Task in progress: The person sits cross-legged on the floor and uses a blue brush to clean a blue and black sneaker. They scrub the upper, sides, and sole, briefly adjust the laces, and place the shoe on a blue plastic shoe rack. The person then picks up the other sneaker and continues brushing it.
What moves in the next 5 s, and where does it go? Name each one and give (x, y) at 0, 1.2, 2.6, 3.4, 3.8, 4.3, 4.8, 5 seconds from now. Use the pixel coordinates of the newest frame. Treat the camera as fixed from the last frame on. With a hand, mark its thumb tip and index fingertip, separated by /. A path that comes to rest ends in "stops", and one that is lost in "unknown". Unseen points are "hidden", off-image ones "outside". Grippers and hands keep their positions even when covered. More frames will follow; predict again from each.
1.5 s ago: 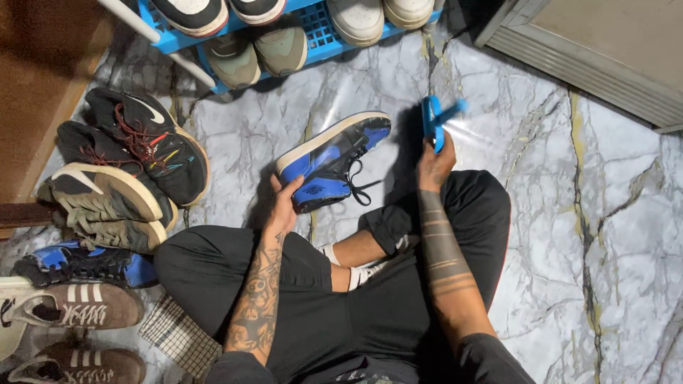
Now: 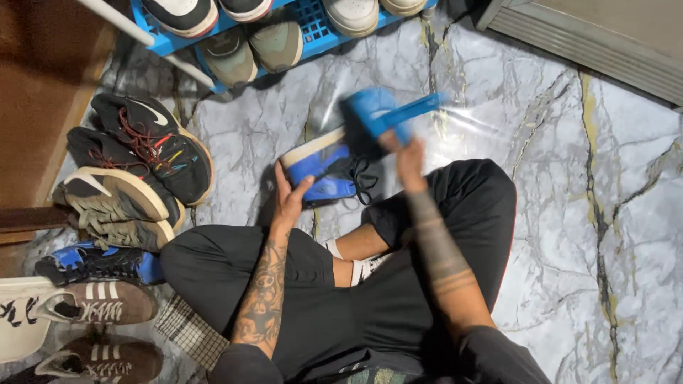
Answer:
blue and black high-top sneaker: (334, 165) (324, 153) (322, 144) (318, 133) (326, 140) (332, 142) (332, 145) (336, 155)
blue brush with black bristles: (379, 117) (409, 111) (355, 129) (350, 137) (361, 157) (338, 178) (335, 179) (446, 110)
left hand: (315, 174)/(283, 155) (290, 170)/(281, 162) (279, 163)/(277, 159) (302, 161)/(278, 151) (298, 159)/(280, 152) (294, 156)/(287, 159) (296, 151)/(286, 153) (305, 156)/(291, 151)
right hand: (398, 146)/(405, 138) (410, 130)/(417, 128) (368, 145)/(374, 143) (361, 149)/(368, 148) (375, 159)/(382, 153) (357, 178)/(360, 170) (357, 185)/(358, 177) (432, 135)/(442, 124)

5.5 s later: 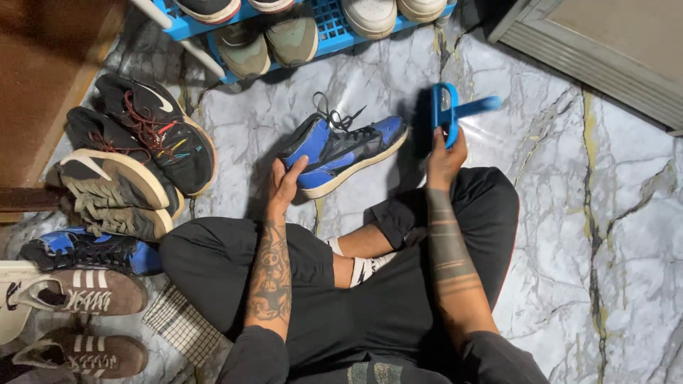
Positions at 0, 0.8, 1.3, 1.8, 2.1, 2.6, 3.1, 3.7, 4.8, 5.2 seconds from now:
blue and black high-top sneaker: (341, 151) (341, 151) (336, 146) (333, 147) (336, 138) (341, 141) stops
blue brush with black bristles: (441, 115) (399, 118) (400, 117) (400, 121) (322, 185) (318, 182) (332, 175) (372, 139) (447, 112) (424, 113)
left hand: (309, 151)/(294, 143) (311, 155)/(297, 154) (296, 151)/(291, 153) (298, 157)/(294, 164) (293, 175)/(295, 154) (294, 167)/(289, 148) (302, 161)/(297, 157) (300, 149)/(297, 149) stops
right hand: (431, 140)/(442, 129) (401, 139)/(409, 138) (406, 142)/(409, 139) (400, 143)/(404, 139) (354, 197)/(341, 179) (345, 188)/(342, 180) (360, 187)/(355, 173) (389, 154)/(389, 149) (436, 126)/(440, 128) (422, 129)/(426, 130)

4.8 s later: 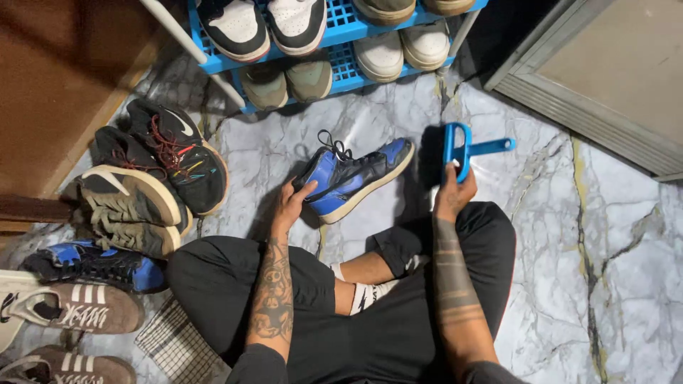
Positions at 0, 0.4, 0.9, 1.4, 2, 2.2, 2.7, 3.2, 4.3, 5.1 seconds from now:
blue brush with black bristles: (451, 153) (429, 153) (424, 153) (403, 160) (447, 151) (392, 175) (391, 169) (420, 161) (451, 159) (420, 163)
left hand: (312, 180)/(311, 180) (311, 180)/(311, 182) (310, 177)/(310, 175) (311, 178)/(310, 174) (314, 176)/(310, 175) (311, 173)/(308, 171) (319, 183)/(314, 179) (319, 184)/(311, 177) (296, 170)/(324, 199) (322, 192)/(307, 175)
right hand: (440, 165)/(445, 167) (428, 168)/(431, 168) (426, 170)/(431, 169) (411, 177)/(417, 176) (443, 162)/(449, 161) (399, 188)/(405, 184) (395, 186)/(400, 184) (421, 178)/(426, 176) (450, 169)/(455, 166) (424, 176)/(431, 175)

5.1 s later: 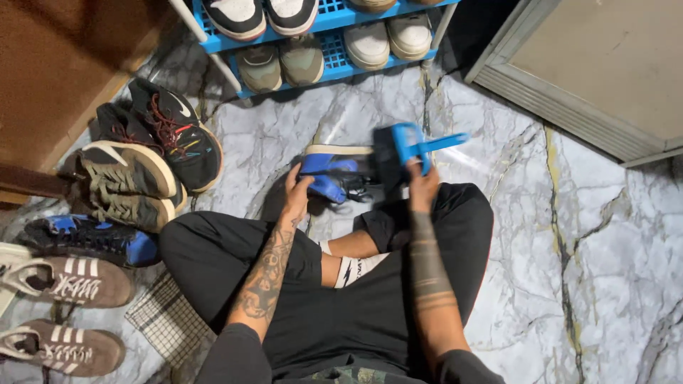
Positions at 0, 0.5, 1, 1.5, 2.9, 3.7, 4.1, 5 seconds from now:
blue and black high-top sneaker: (350, 173) (320, 166) (309, 173) (342, 163) outside outside outside hidden
blue brush with black bristles: (406, 151) (434, 158) (389, 164) (395, 161) stops
blue and black high-top sneaker: (91, 240) (91, 240) (91, 240) (91, 240) (91, 240) (91, 240) (91, 240) (113, 238)
left hand: (313, 178)/(299, 163) (282, 168)/(266, 155) (257, 171)/(249, 150) (279, 118)/(279, 105) outside outside outside (132, 260)/(145, 265)
right hand: (409, 163)/(416, 163) (421, 161)/(427, 160) (409, 160)/(411, 150) (386, 218)/(400, 187) outside outside outside (163, 266)/(157, 232)

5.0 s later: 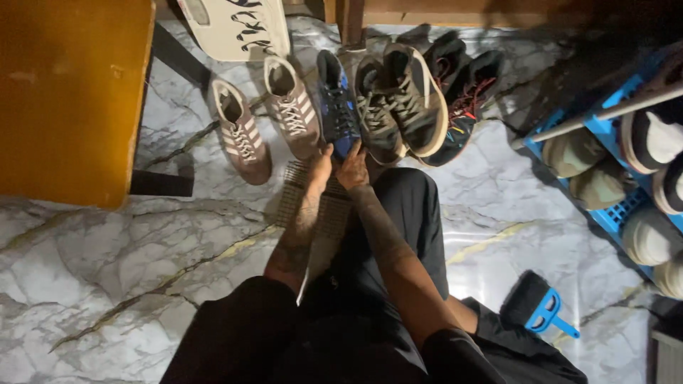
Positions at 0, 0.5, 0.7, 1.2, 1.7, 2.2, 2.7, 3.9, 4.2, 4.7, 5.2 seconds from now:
blue brush with black bristles: (540, 308) (540, 308) (540, 308) (540, 308) (540, 308) (533, 299) (537, 263) (535, 268) (575, 295) (567, 285) (602, 325)
blue and black high-top sneaker: (338, 107) (338, 97) (340, 95) (489, 220) (526, 260) (522, 246) (512, 224) (537, 268) (535, 269) (531, 264) (538, 274)
left hand: (332, 135)/(325, 139) (338, 139)/(328, 132) (338, 144)/(322, 138) (452, 203)/(456, 167) (511, 244)/(482, 224) (510, 239)/(473, 213) (477, 246)/(470, 226) (517, 271)/(499, 248) (506, 266)/(494, 244) (494, 262)/(490, 241) (501, 266)/(499, 237)
right hand: (336, 158)/(360, 136) (328, 150)/(357, 130) (332, 149)/(352, 130) (514, 286)/(516, 252) (588, 353)/(576, 359) (562, 307)/(552, 311) (528, 263)/(547, 255) (527, 284)/(534, 281) (561, 293)/(566, 298) (556, 286)/(564, 293) (595, 321)/(600, 331)

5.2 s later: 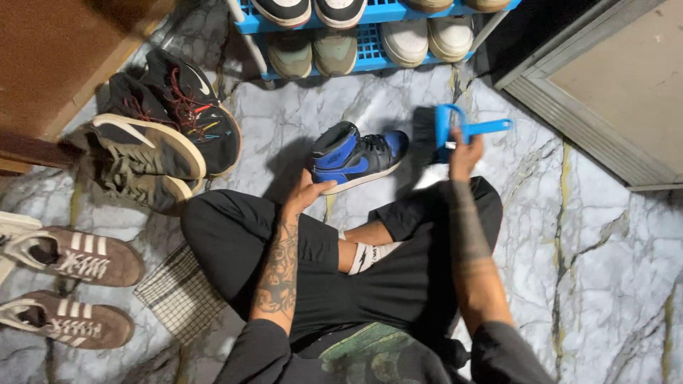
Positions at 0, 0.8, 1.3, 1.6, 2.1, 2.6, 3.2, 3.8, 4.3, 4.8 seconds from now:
blue brush with black bristles: (444, 132) (410, 147) (444, 152) (433, 147) (426, 144) (468, 146) (382, 145) (389, 138) (353, 150) (329, 175)
blue and black high-top sneaker: (357, 159) (357, 165) (367, 172) (353, 161) (352, 167) (346, 161) (348, 165) (348, 170) (342, 170) (344, 159)
left hand: (335, 182)/(320, 163) (331, 186)/(326, 156) (330, 190)/(339, 163) (320, 190)/(314, 160) (317, 168)/(332, 182) (327, 173)/(292, 161) (333, 186)/(298, 164) (334, 186)/(297, 158) (312, 182)/(292, 167) (304, 174)/(297, 171)
right hand: (450, 130)/(462, 131) (420, 146)/(427, 149) (444, 143)/(451, 142) (439, 144)/(445, 145) (430, 141)/(437, 141) (465, 145)/(468, 150) (391, 152)/(400, 144) (394, 143)/(411, 138) (359, 160)/(365, 155) (355, 187)/(353, 163)

